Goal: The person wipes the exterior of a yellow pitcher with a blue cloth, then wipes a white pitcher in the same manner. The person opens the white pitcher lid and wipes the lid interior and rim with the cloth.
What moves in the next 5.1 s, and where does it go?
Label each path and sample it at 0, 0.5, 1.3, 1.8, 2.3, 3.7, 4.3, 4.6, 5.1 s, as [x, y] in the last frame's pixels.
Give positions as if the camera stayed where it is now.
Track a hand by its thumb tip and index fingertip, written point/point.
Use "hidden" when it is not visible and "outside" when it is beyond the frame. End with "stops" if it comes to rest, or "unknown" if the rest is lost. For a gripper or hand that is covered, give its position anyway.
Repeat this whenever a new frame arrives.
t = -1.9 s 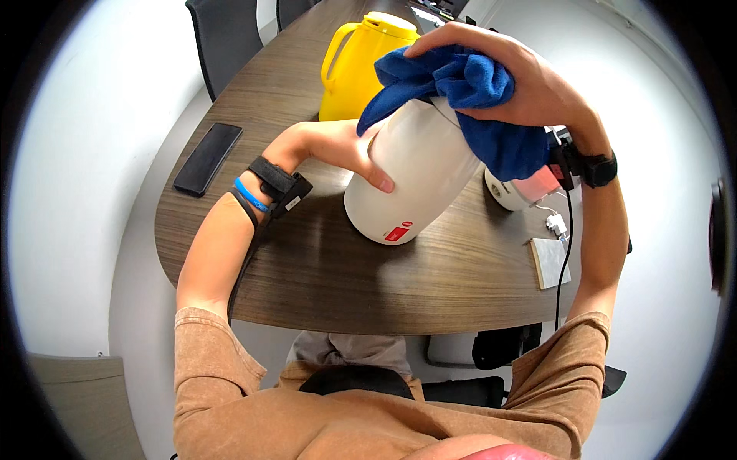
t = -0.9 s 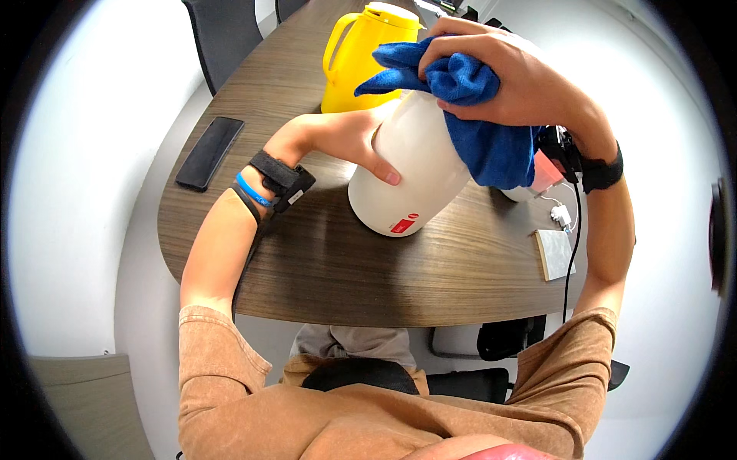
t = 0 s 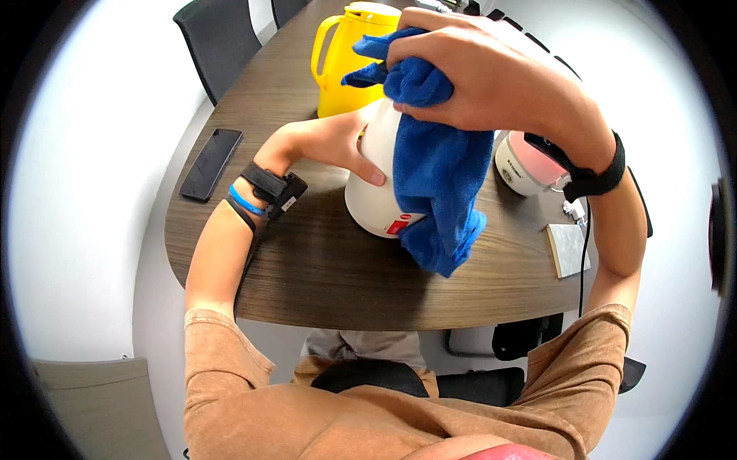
blue cloth: [440, 161] [479, 137] [479, 153] [476, 199] [504, 187] [462, 183] [450, 230] [443, 240] [447, 237]
white pitcher: [382, 163] [398, 155] [385, 149] [410, 150] [403, 149] [416, 156] stops
left hand: [384, 187]/[408, 121] [379, 190]/[404, 122] [374, 183]/[395, 137] [378, 185]/[407, 124] [367, 185]/[399, 121] [376, 192]/[411, 124] [376, 190]/[408, 128] [374, 190]/[404, 128] [378, 191]/[412, 129]
right hand: [419, 99]/[409, 68] [452, 79]/[434, 59] [440, 63]/[414, 51] [491, 120]/[485, 90] [480, 125]/[493, 89] [498, 125]/[512, 103] [483, 155]/[485, 141] [451, 190]/[447, 164] [496, 119]/[481, 56]

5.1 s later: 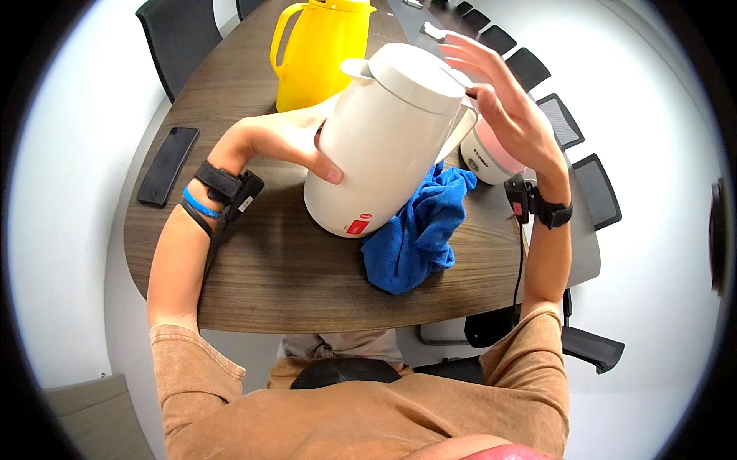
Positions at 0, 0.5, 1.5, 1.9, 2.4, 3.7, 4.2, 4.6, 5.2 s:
blue cloth: [419, 230] [419, 230] [419, 230] [419, 230] [419, 230] [419, 230] [419, 230] [419, 230] [446, 227]
white pitcher: [382, 147] [379, 150] [382, 145] [387, 148] [378, 146] [376, 148] [321, 136] [314, 128] [314, 128]
white pitcher lid with black stopper: [418, 75] [410, 67] [416, 70] [422, 75] [414, 76] [487, 68] [437, 168] [414, 181] [421, 190]
left hand: [341, 187]/[375, 119] [346, 185]/[377, 119] [346, 180]/[375, 125] [348, 182]/[377, 121] [346, 181]/[373, 116] [341, 183]/[374, 118] [277, 162]/[300, 115] [263, 173]/[253, 154] [404, 238]/[409, 196]
right hand: [467, 108]/[451, 43] [389, 92]/[384, 51] [427, 101]/[375, 52] [420, 83]/[379, 45] [433, 103]/[376, 50] [514, 100]/[476, 16] [436, 184]/[440, 142] [420, 207]/[426, 163] [470, 204]/[453, 195]

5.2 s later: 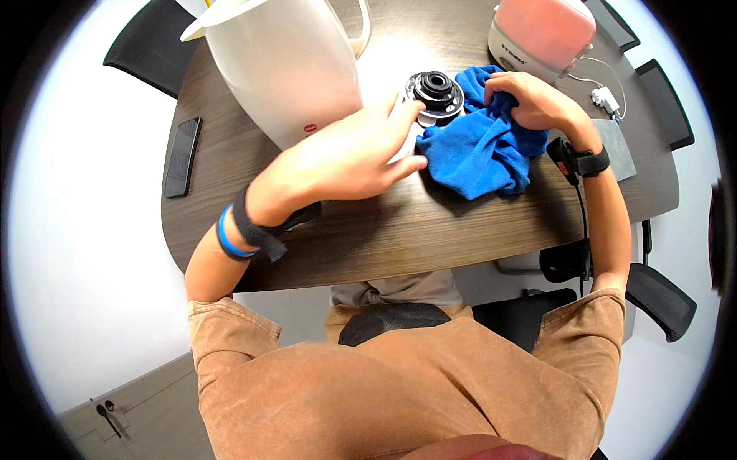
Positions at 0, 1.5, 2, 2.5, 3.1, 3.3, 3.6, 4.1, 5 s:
blue cloth: [484, 140] [434, 92] [429, 124] [431, 118] [436, 130] [439, 128] [438, 122] [439, 119] [433, 124]
white pitcher lid with black stopper: [433, 97] [402, 74] [405, 77] [399, 84] [403, 89] [402, 89] [402, 89] [405, 80] [399, 92]
left hand: [422, 161]/[421, 108] [398, 97]/[400, 51] [403, 106]/[411, 59] [407, 97]/[395, 68] [410, 114]/[402, 60] [411, 132]/[413, 68] [390, 116]/[406, 67] [413, 104]/[414, 58] [403, 122]/[411, 59]
right hand: [519, 111]/[495, 101] [464, 61]/[436, 41] [431, 109]/[416, 60] [435, 107]/[413, 65] [426, 122]/[409, 66] [428, 122]/[408, 64] [426, 104]/[410, 64] [429, 107]/[415, 54] [429, 113]/[407, 62]

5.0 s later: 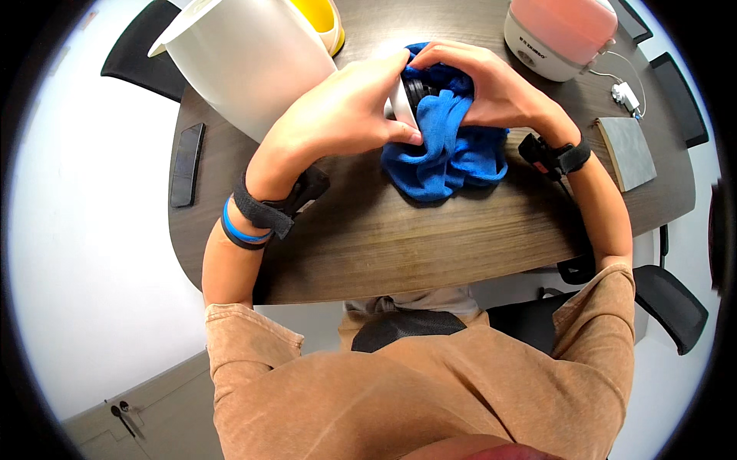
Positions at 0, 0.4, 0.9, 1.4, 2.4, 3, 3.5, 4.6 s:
blue cloth: [443, 140] [445, 142] [442, 141] [447, 146] [446, 143] [443, 134] [446, 139] [452, 117]
white pitcher lid with black stopper: [407, 101] [408, 100] [404, 99] [412, 97] [411, 90] [405, 97] [412, 92] [403, 80]
left hand: [413, 131]/[419, 61] [408, 125]/[413, 56] [412, 133]/[417, 50] [417, 132]/[421, 43] [418, 115]/[428, 51] [412, 114]/[417, 45] [419, 116]/[423, 56] [403, 103]/[413, 41]
right hand: [440, 119]/[414, 65] [440, 117]/[421, 73] [443, 121]/[413, 59] [443, 128]/[417, 71] [438, 123]/[421, 70] [441, 109]/[421, 54] [441, 115]/[426, 68] [465, 79]/[438, 59]

